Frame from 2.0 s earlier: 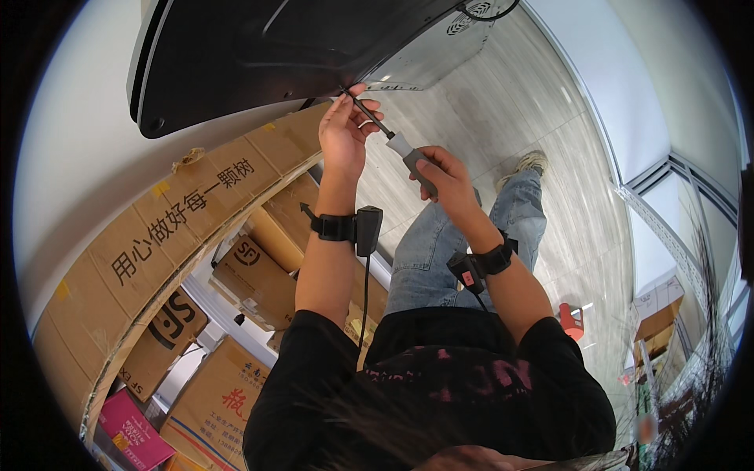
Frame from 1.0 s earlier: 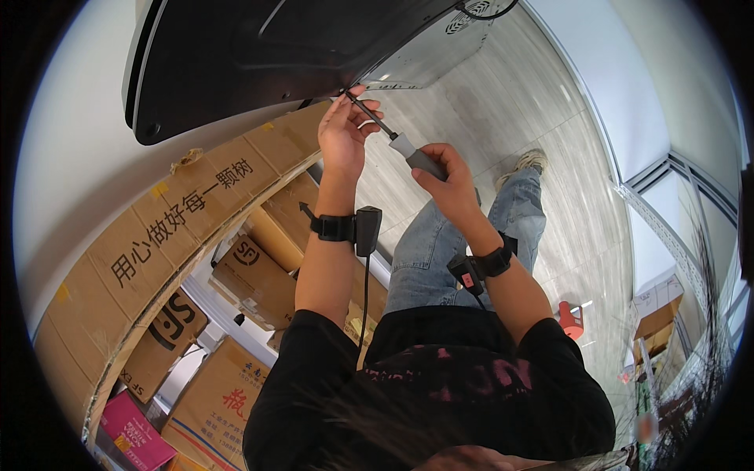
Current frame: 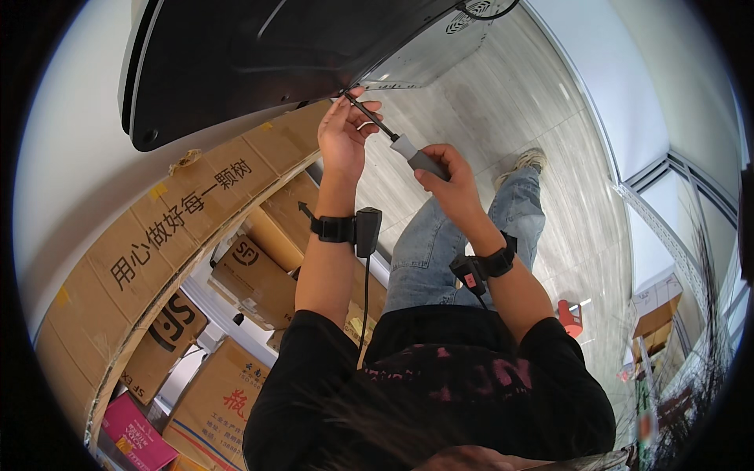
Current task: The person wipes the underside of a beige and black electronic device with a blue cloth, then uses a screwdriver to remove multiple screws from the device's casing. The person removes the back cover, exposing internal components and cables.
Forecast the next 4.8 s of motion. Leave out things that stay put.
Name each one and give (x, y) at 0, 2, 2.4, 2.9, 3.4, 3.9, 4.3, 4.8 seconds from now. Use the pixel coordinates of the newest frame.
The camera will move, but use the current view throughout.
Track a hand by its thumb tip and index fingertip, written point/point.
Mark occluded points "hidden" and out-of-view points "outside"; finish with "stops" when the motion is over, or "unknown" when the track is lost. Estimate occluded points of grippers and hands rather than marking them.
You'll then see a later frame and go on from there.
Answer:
gray-handled screwdriver: (402, 145) (637, 181) (731, 215) hidden hidden hidden hidden outside
black back cover: (290, 41) (290, 41) (290, 41) (290, 41) (290, 41) (290, 41) outside (377, 11)
left hand: (344, 101)/(360, 90) (579, 68)/(591, 76) unknown
right hand: (416, 173)/(421, 156) (636, 223)/(639, 202) (722, 244)/(724, 233) unknown

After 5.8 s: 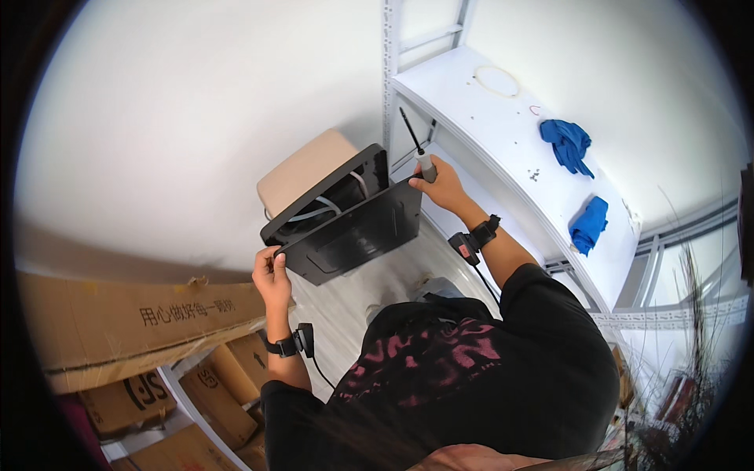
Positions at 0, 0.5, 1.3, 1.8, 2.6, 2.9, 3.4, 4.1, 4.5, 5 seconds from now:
gray-handled screwdriver: (423, 159) (548, 116) (576, 91) (545, 97) (526, 104) (520, 104) (524, 112) (463, 186) (427, 252) (410, 243)
black back cover: (357, 235) (433, 178) (463, 84) (482, 80) (474, 86) (471, 83) (473, 83) (477, 86) (477, 86) hidden
left hand: (281, 252)/(280, 249) (345, 188)/(341, 173) (412, 101)/(419, 104) (441, 85)/(427, 81) (439, 119)/(426, 88) (431, 113)/(421, 92) (434, 115)/(424, 97) (428, 221)/(427, 217) (399, 232)/(404, 232) (388, 225)/(395, 224)
right hand: (413, 180)/(420, 170) (518, 131)/(530, 126) (561, 97)/(563, 95) (536, 109)/(540, 104) (520, 116)/(525, 111) (513, 117)/(519, 113) (514, 124)/(520, 122) (467, 205)/(467, 192) (433, 266)/(434, 254) (419, 258)/(419, 246)

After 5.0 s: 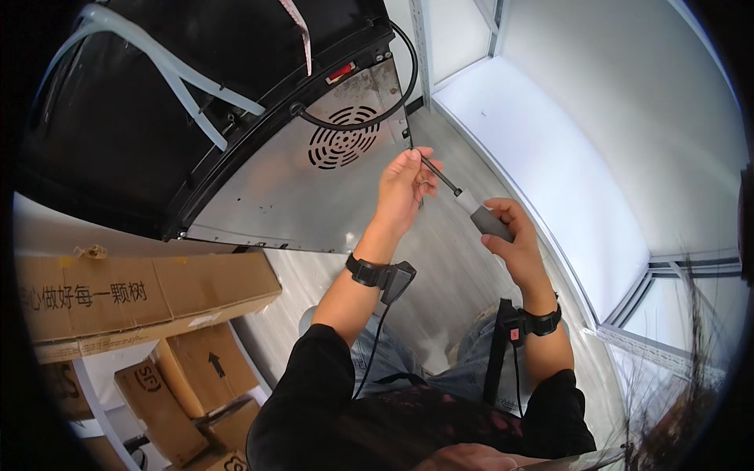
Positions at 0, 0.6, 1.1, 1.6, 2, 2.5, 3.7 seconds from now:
gray-handled screwdriver: (467, 200) (472, 166) (492, 156) (489, 148) (480, 158) (466, 160) (463, 157)
left hand: (415, 152)/(432, 153) (414, 111)/(434, 114) (379, 109)/(408, 113) (368, 86)/(397, 78) (387, 116)/(408, 118) (406, 105)/(428, 107) (404, 102)/(424, 107)
right hand: (483, 238)/(486, 209) (491, 211)/(509, 188) (515, 198)/(532, 179) (514, 189)/(529, 170) (504, 197)/(521, 179) (487, 202)/(506, 182) (482, 205)/(501, 184)

